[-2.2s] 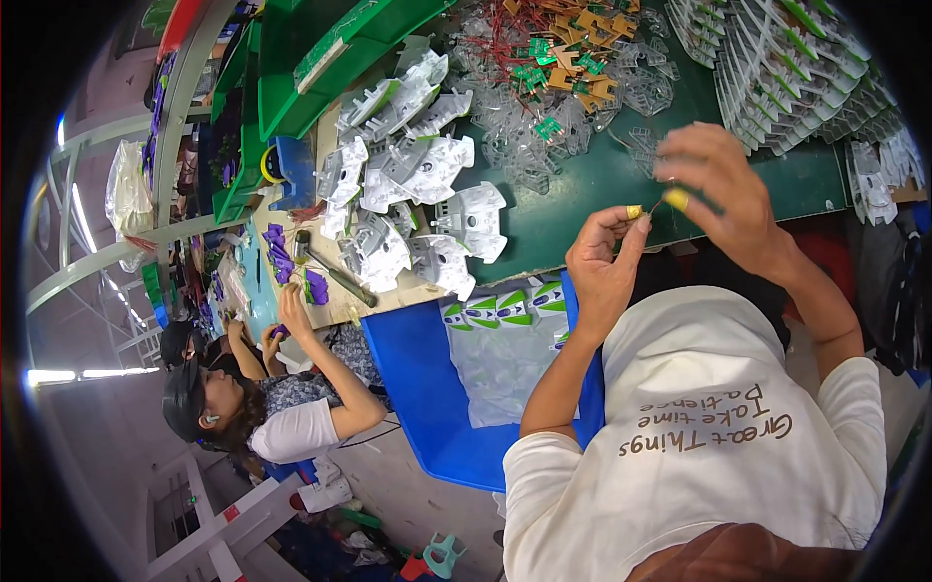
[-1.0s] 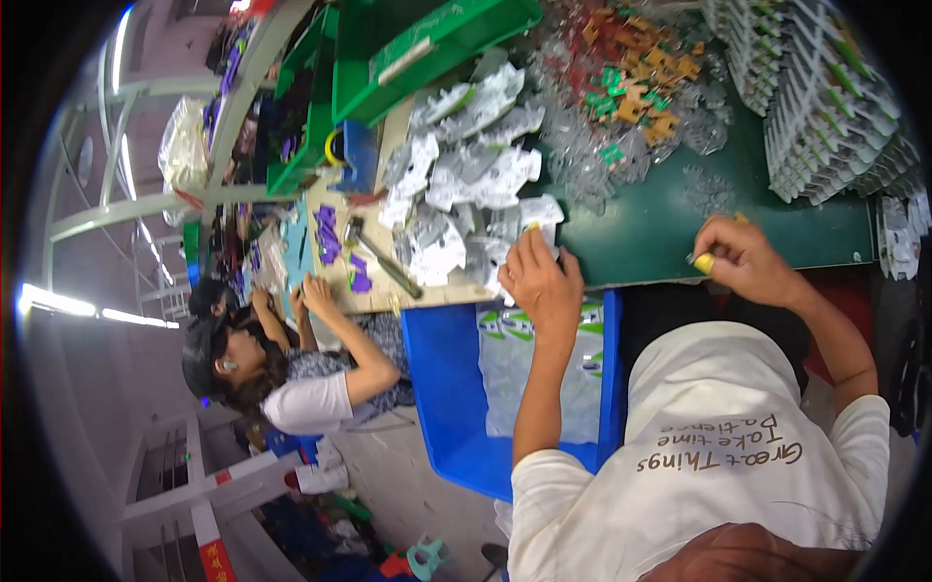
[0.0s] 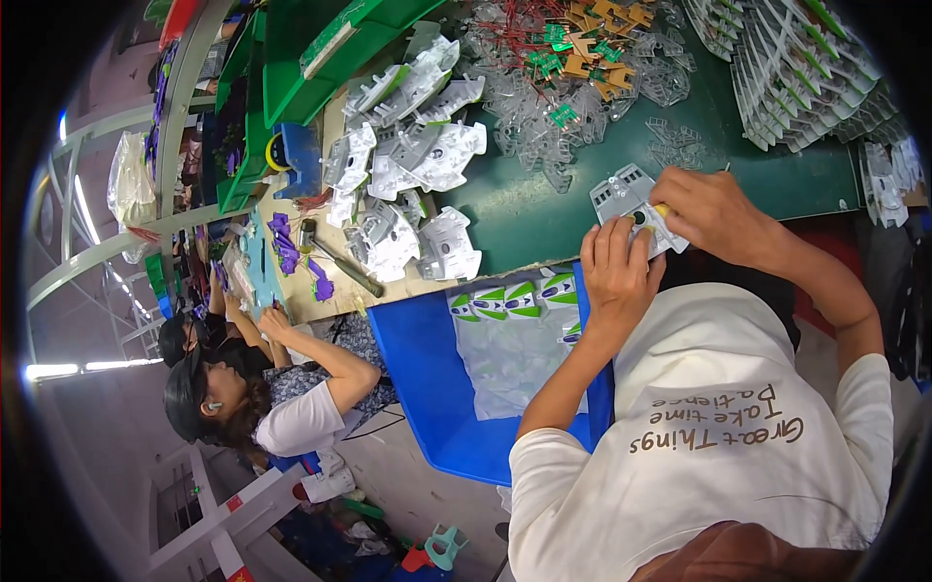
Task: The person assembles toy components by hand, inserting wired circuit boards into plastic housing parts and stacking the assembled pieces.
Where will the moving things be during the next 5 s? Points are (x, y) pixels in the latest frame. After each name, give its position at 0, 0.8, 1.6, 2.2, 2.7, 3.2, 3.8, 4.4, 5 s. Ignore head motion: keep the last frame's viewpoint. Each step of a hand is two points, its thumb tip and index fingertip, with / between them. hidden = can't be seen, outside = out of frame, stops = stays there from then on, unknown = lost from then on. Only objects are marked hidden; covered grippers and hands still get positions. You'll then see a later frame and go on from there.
white and grey plastic housing: (636, 208) (653, 220) (659, 226) (660, 220) (660, 220) (664, 220) (690, 225) (884, 181) hidden
circuit board with red wires: (724, 170) (732, 177) hidden hidden hidden (661, 235) (674, 246) (877, 195) hidden
clear plastic insert: hidden (588, 214) (639, 190) (640, 186) (641, 186) (643, 186) (649, 199) (865, 153) hidden
left hand: (652, 253)/(646, 230) (589, 239)/(591, 208) (639, 234)/(643, 206) (641, 223)/(640, 183) (644, 222)/(650, 176) (643, 222)/(651, 169) (625, 215)/(628, 185) (626, 202)/(624, 180) (644, 204)/(643, 190)
right hand: (668, 218)/(668, 206) (689, 222)/(670, 207) (675, 206)/(671, 197) (688, 205)/(679, 195) (695, 217)/(692, 209) (697, 253)/(686, 243) (723, 233)/(720, 213) (907, 219)/(906, 204) (637, 103)/(633, 85)

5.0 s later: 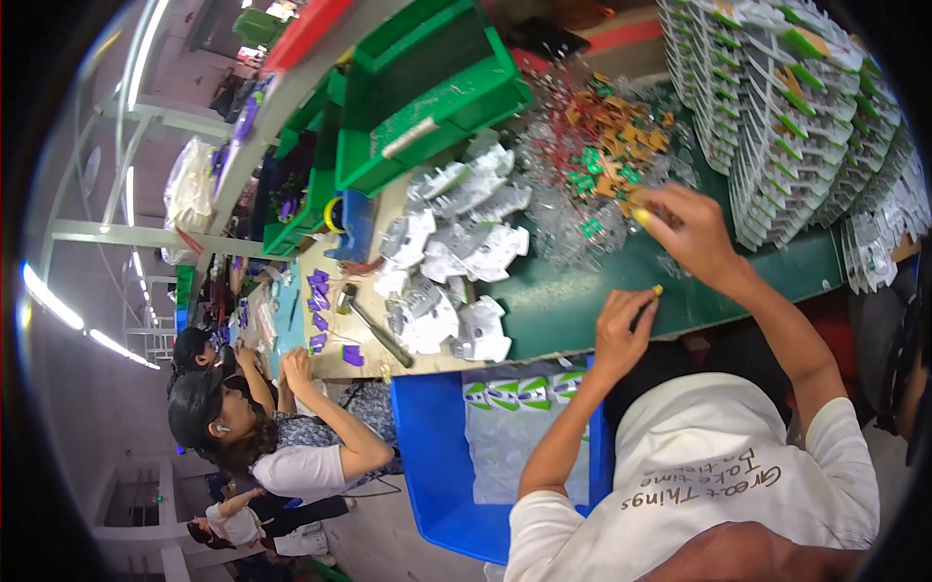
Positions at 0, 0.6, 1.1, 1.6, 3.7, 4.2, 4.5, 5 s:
white and grey plastic housing: (479, 329) (479, 329) (479, 329) (479, 329) (637, 327) (644, 333) stops
circuit board with red wires: hidden (614, 182) (697, 282) (680, 284) (704, 286) (700, 279) (700, 279) (690, 308)
clear plastic insert: hidden hidden hidden hidden (571, 260) (627, 306) (633, 304) (635, 302)
left hand: (651, 306)/(651, 294) (650, 307)/(650, 294) (629, 280)/(626, 255) (643, 293)/(633, 275) (587, 293)/(591, 277) (615, 341)/(619, 319) (628, 337)/(633, 319) (632, 331)/(625, 302)
right hand: (649, 221)/(647, 206) (609, 161)/(603, 162) (690, 287)/(687, 288) (668, 292)/(664, 282) (666, 328)/(659, 320) (667, 323)/(661, 317) (664, 322)/(661, 317) (674, 329)/(667, 314)

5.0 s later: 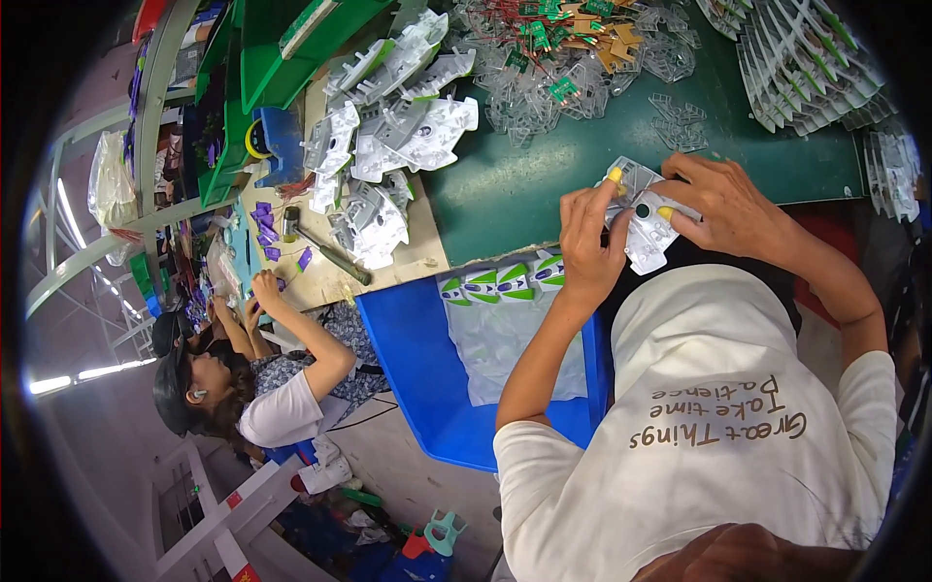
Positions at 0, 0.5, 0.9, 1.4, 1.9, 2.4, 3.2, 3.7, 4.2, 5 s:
white and grey plastic housing: (645, 214) (643, 218) (639, 220) (649, 223) (704, 217) (905, 190) hidden hidden hidden hidden
circuit board with red wires: (699, 189) (685, 228) (639, 238) (637, 238) (662, 240) (897, 198) hidden hidden hidden hidden
circuit board with red wires: hidden hidden hidden hidden hidden hidden hidden (557, 75) (702, 203) (690, 209)
clear plastic insert: (625, 178) (622, 179) (621, 176) (620, 176) (648, 181) (890, 156) hidden hidden hidden hidden
left hand: (624, 212)/(613, 177) (625, 216)/(632, 170) (625, 214)/(631, 170) (625, 215)/(626, 177) (629, 212)/(631, 182) (677, 203)/(681, 173) (646, 188)/(646, 176) (652, 192)/(652, 183) (638, 189)/(638, 177) (619, 176)/(616, 159)
right hand: (677, 213)/(668, 194) (693, 229)/(672, 223) (682, 247)/(672, 240) (643, 166)/(660, 169) (725, 224)/(739, 229) unknown

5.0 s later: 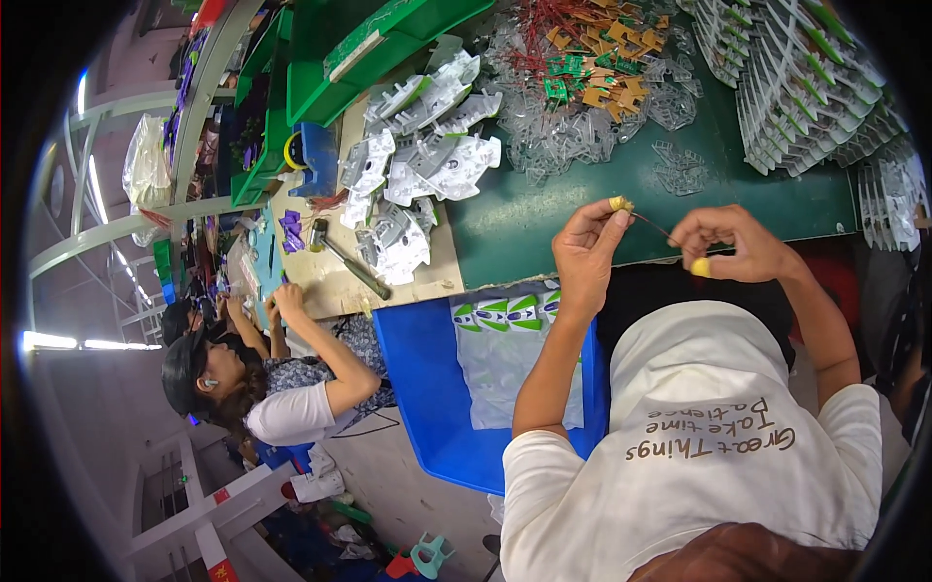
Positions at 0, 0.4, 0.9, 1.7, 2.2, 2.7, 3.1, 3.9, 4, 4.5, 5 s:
white and grey plastic housing: (457, 164) (457, 164) (457, 164) (628, 235) (637, 235) (646, 250) stops
circuit board with red wires: (684, 247) (667, 217) (651, 223) (723, 210) (712, 197) (722, 213) (722, 198) stops
clear plastic insert: hidden hidden hidden hidden hidden (551, 184) (559, 235) (634, 214) stops
clear plastic insert: hidden hidden hidden hidden hidden (540, 165) (549, 193) stops
left hand: (623, 216)/(621, 200) (631, 224)/(624, 207) (625, 221)/(631, 204) (617, 272)/(621, 252) (650, 279)/(647, 256) (534, 190)/(513, 176) (548, 231)/(539, 211) (630, 251)/(634, 231) stops
right hand: (693, 263)/(686, 253) (655, 223)/(651, 218) (646, 226)/(641, 224) (714, 222)/(713, 214) (666, 249)/(659, 237) (675, 252)/(665, 244) (683, 243)/(661, 234) (667, 234)/(659, 225) stops

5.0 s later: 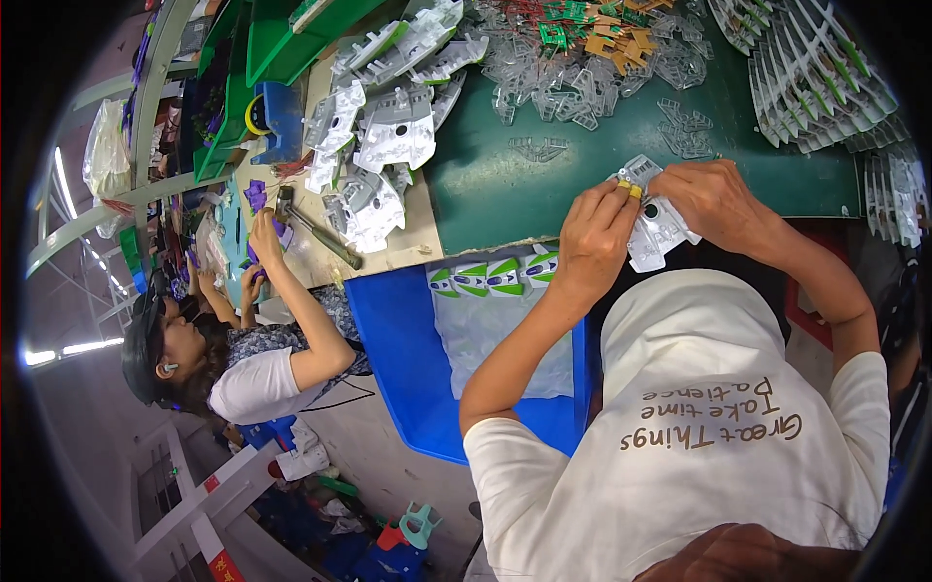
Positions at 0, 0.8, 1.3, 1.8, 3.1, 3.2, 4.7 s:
white and grey plastic housing: (651, 214) (653, 211) (656, 212) (661, 214) (905, 203) stops
circuit board with red wires: (729, 165) (742, 164) (649, 228) (657, 235) hidden hidden hidden
left hand: (633, 213)/(635, 196) (633, 211)/(643, 155) (634, 210)/(641, 156) (629, 202)/(634, 163) (657, 184)/(660, 168) (659, 184)/(662, 169) (665, 193)/(671, 176)
right hand: (672, 197)/(662, 190) (693, 209)/(683, 193) (686, 243)/(675, 234) (708, 219)/(707, 203) (711, 156)/(712, 142) (694, 123)/(693, 109) outside

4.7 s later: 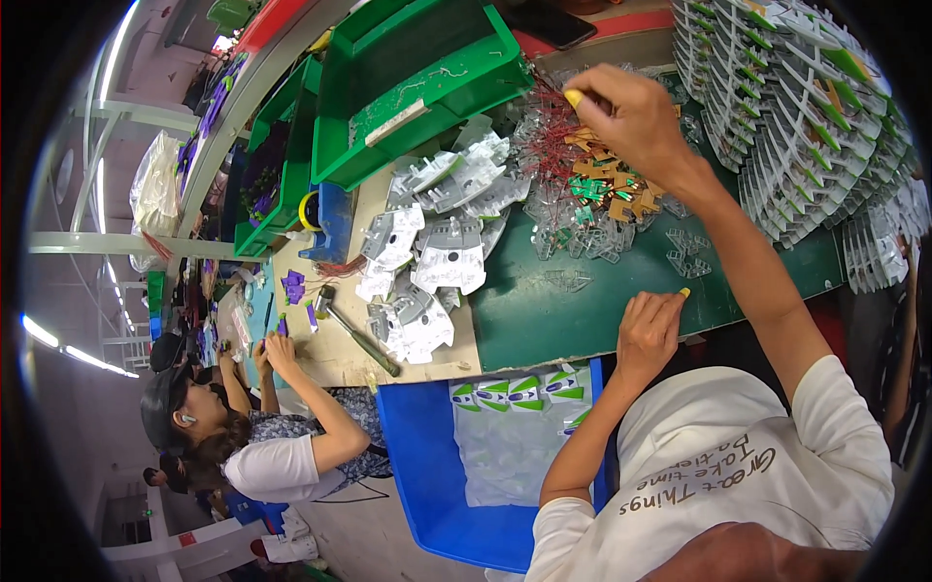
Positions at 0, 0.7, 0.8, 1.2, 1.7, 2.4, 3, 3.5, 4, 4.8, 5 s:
white and grey plastic housing: (470, 172) (470, 172) (470, 172) (470, 172) (470, 172) (469, 168) (643, 318) (641, 322) (645, 327) (654, 328) (654, 328)
circuit board with red wires: (585, 137) (706, 264) (711, 266) (670, 296) (682, 287) (690, 290) (697, 303) (701, 261) (719, 297) (712, 278) hidden
clear plastic insert: (565, 281) (565, 281) (565, 281) (565, 281) (565, 281) (565, 281) (565, 281) (568, 277) (585, 304) (636, 298) (639, 295)
left hand: (674, 308)/(679, 293) (612, 283)/(611, 258) (625, 288)/(623, 268) (639, 293)/(629, 275) (645, 296)/(639, 277) (445, 175)/(439, 160) (641, 364)/(648, 364) (583, 317)/(591, 300) (579, 298)/(583, 287) (633, 332)/(642, 311) (639, 327)/(641, 312)
right hand: (572, 101)/(576, 96) (694, 265)/(686, 262) (697, 271)/(690, 265) (666, 297)/(658, 288) (664, 293)/(657, 288) (685, 294)/(681, 291) (691, 301)/(688, 292) (662, 311)/(661, 306) (673, 332)/(658, 318) (673, 319)/(665, 310) (671, 311)/(667, 303)

